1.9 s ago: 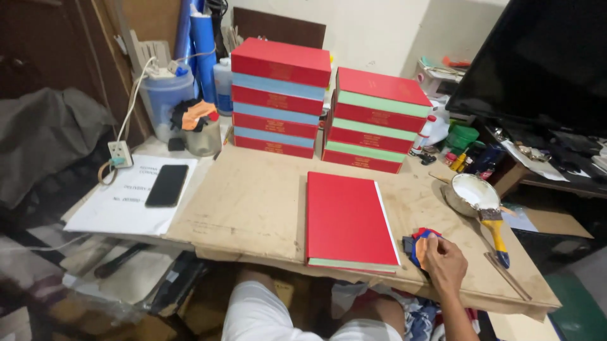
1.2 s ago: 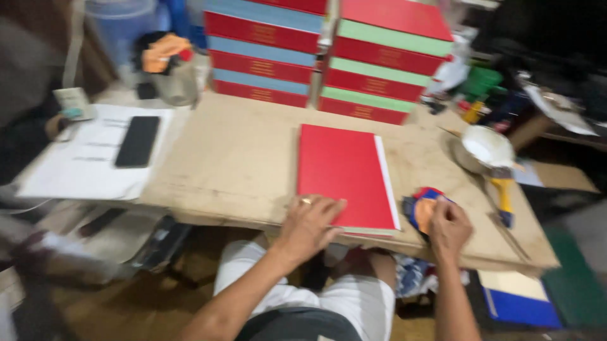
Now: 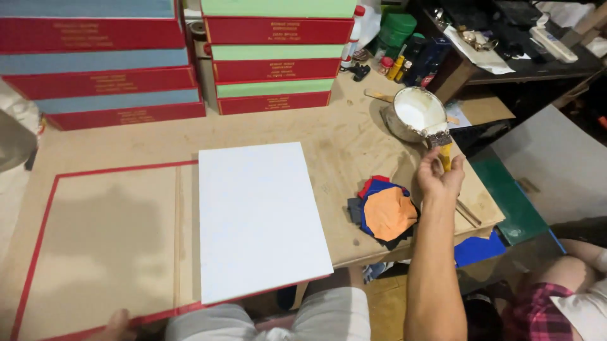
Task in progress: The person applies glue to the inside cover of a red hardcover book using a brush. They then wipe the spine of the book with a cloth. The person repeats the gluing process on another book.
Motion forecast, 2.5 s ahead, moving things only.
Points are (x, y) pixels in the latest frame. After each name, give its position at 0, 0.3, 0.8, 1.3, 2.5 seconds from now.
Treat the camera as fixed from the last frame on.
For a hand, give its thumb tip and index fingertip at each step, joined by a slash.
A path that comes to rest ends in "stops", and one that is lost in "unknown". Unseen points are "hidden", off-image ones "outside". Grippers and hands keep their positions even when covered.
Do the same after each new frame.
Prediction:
red hardcover book: (208, 224) (188, 230) (190, 227) (196, 221) (198, 233)
yellow-handled glue brush: (444, 152) (471, 125) (444, 93) (433, 99) (462, 116)
right hand: (458, 152)/(437, 153) (473, 120)/(468, 124) (436, 95)/(441, 107) (430, 100)/(434, 110) (475, 123)/(465, 127)

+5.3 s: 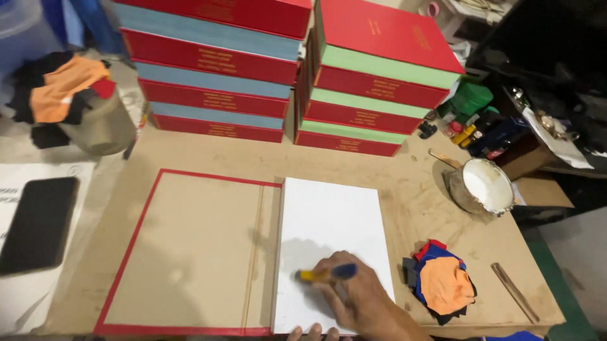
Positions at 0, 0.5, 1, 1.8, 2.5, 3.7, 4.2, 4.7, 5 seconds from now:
red hardcover book: hidden hidden hidden (256, 270) (256, 265) (261, 260) (259, 258) (263, 256) (267, 253)
yellow-handled glue brush: (322, 275) (330, 256) (316, 190) (308, 248) outside (397, 257) (430, 318) (423, 330) (394, 240)
right hand: (332, 265)/(332, 267) (343, 257)/(323, 252) (318, 207)/(314, 196) (307, 263)/(309, 255) outside/(318, 334) (378, 259)/(363, 264) (404, 320)/(386, 324) (407, 321)/(394, 335) (378, 250)/(365, 262)

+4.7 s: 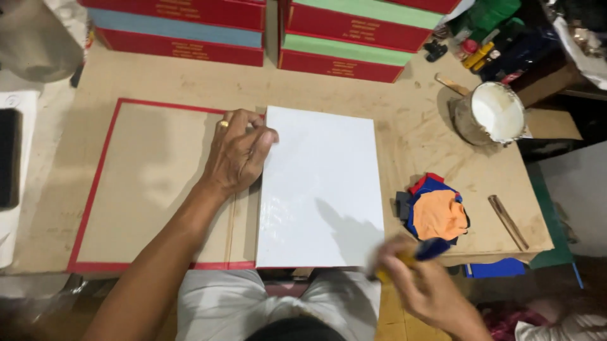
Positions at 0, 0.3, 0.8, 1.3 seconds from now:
yellow-handled glue brush: (406, 260) (382, 169) (532, 268) (473, 222)
left hand: (267, 137)/(275, 142) (270, 136)/(277, 140) (272, 139)/(274, 141) (292, 277)/(280, 250)
right hand: (390, 251)/(376, 264) (363, 179)/(349, 193) (518, 262)/(484, 263) (454, 224)/(459, 213)

